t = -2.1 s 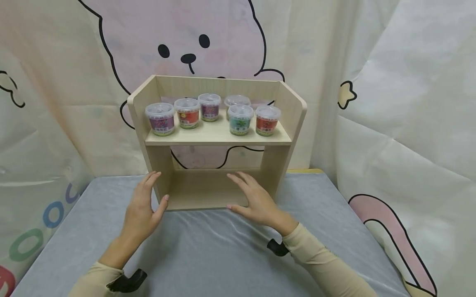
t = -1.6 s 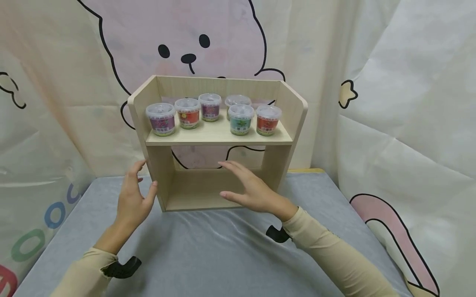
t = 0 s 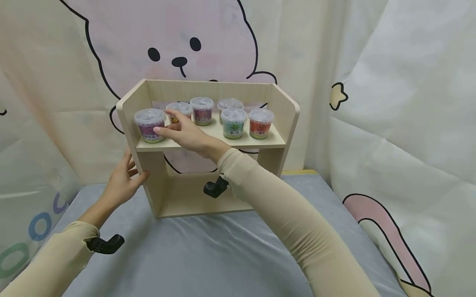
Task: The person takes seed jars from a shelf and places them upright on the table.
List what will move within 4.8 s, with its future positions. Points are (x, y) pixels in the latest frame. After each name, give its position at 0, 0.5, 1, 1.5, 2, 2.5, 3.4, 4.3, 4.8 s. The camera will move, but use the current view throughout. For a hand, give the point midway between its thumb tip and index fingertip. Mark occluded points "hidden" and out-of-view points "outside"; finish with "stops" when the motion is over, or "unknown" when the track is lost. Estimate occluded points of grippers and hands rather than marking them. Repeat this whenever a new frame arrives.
seed jar with purple label: (150, 125) (149, 128) (148, 130) (148, 136) (156, 142) (156, 157) (168, 190) (173, 209) (168, 225)
right hand: (162, 119) (156, 118) (151, 120) (152, 125) (158, 132) (159, 147) (171, 185) (176, 208) (171, 223)

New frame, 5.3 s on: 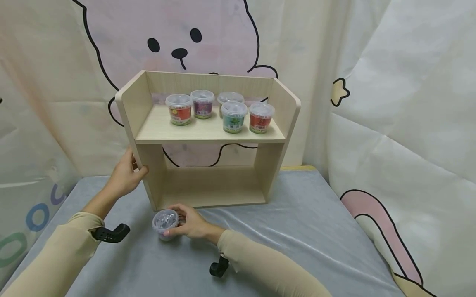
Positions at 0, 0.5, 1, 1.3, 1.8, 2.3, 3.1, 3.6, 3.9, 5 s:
right hand: (168, 223) (169, 228) (173, 221) (174, 207) (179, 178) (185, 151) (191, 103) (186, 100) (184, 101) (184, 105)

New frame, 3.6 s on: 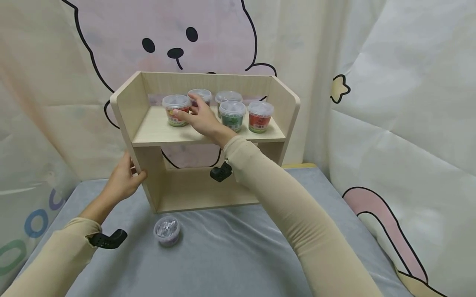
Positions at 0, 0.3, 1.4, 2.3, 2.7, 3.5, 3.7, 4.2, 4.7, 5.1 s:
seed jar with red and yellow label: (176, 111) (176, 111) (174, 115) (179, 121) (178, 129) (185, 151) (187, 157) (191, 169) (194, 180) (197, 189)
right hand: (183, 100) (181, 101) (181, 106) (185, 110) (186, 119) (194, 143) (196, 150) (199, 164) (202, 176) (204, 185)

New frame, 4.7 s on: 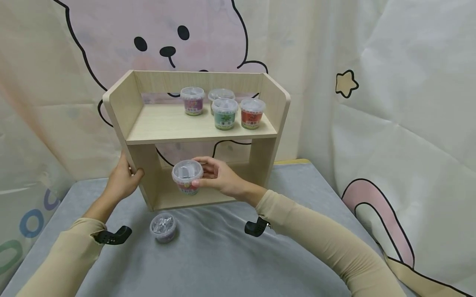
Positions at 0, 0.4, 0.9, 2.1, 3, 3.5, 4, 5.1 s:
seed jar with red and yellow label: (187, 177) (191, 185) (190, 197) (190, 220) (188, 224) stops
right hand: (195, 173) (198, 182) (196, 195) (196, 217) (195, 222) (196, 219) (203, 206) (218, 170)

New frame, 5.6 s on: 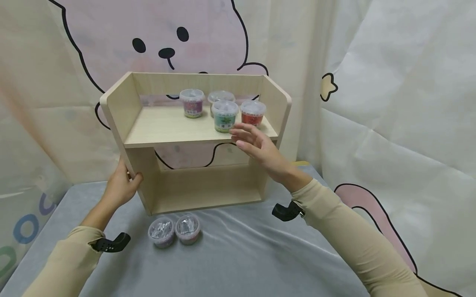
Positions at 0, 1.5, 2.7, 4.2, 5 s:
seed jar with green label: (225, 116) (221, 117) (221, 124) (224, 167) (221, 186)
right hand: (239, 135) (227, 105) (225, 115) (229, 164) (225, 183)

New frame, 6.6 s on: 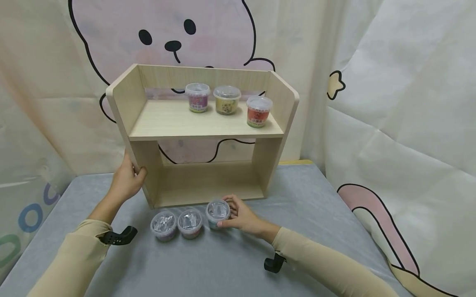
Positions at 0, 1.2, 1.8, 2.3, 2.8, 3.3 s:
right hand: (223, 214) (220, 219) (221, 218) (228, 203) (231, 189) (242, 166)

